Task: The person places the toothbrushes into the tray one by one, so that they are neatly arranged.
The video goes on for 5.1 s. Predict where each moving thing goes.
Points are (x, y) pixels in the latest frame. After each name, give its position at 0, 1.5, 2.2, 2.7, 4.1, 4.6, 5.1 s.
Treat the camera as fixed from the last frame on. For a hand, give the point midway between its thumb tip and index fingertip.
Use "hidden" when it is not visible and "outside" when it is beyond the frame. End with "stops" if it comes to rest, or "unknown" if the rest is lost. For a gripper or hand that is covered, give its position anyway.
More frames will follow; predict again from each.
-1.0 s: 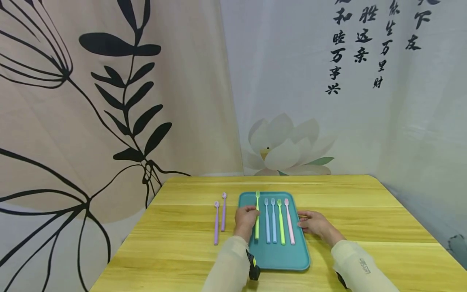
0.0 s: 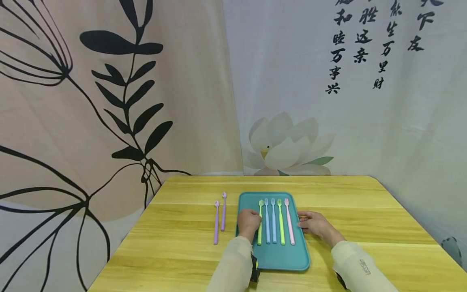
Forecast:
left hand: (254, 217) (243, 207) (224, 201) (211, 202) (212, 219) stops

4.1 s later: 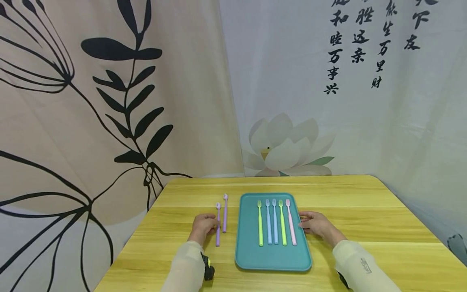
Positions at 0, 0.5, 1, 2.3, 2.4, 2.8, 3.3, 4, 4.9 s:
purple toothbrush: (218, 225) (218, 224) (218, 224) (216, 221) (215, 220) (213, 216) (217, 213) (225, 209) (238, 210)
left hand: (214, 220) (215, 221) (215, 221) (213, 220) (212, 219) (211, 215) (214, 211) (222, 208) (235, 208)

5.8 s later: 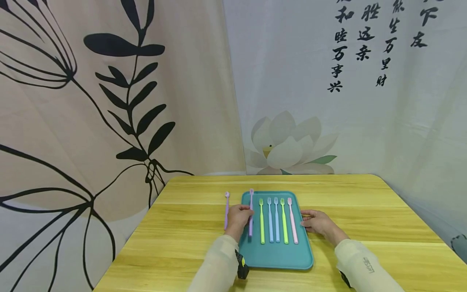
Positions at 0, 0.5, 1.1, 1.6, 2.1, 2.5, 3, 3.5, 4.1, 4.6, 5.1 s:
purple toothbrush: (251, 213) (255, 216) (256, 220) stops
left hand: (248, 210) (252, 214) (252, 218) (252, 220) (249, 214) (244, 207) (239, 205) (232, 203) (225, 202) (221, 203) (220, 207)

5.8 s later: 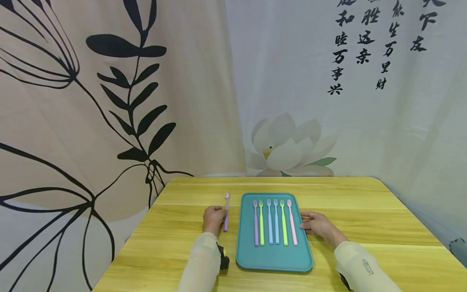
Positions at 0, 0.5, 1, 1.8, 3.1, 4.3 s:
purple toothbrush: (227, 213) (227, 213) (225, 212) (223, 211) (231, 207) (241, 210)
left hand: (221, 209) (222, 211) (223, 213) (224, 214) (228, 207) (238, 211)

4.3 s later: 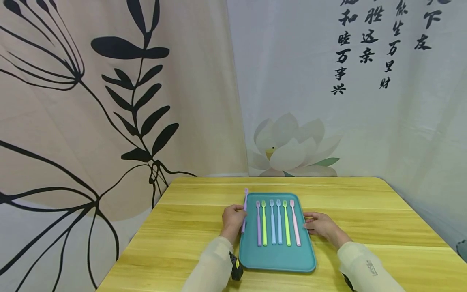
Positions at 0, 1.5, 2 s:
purple toothbrush: (245, 210) (253, 219) hidden
left hand: (241, 211) (249, 220) unknown

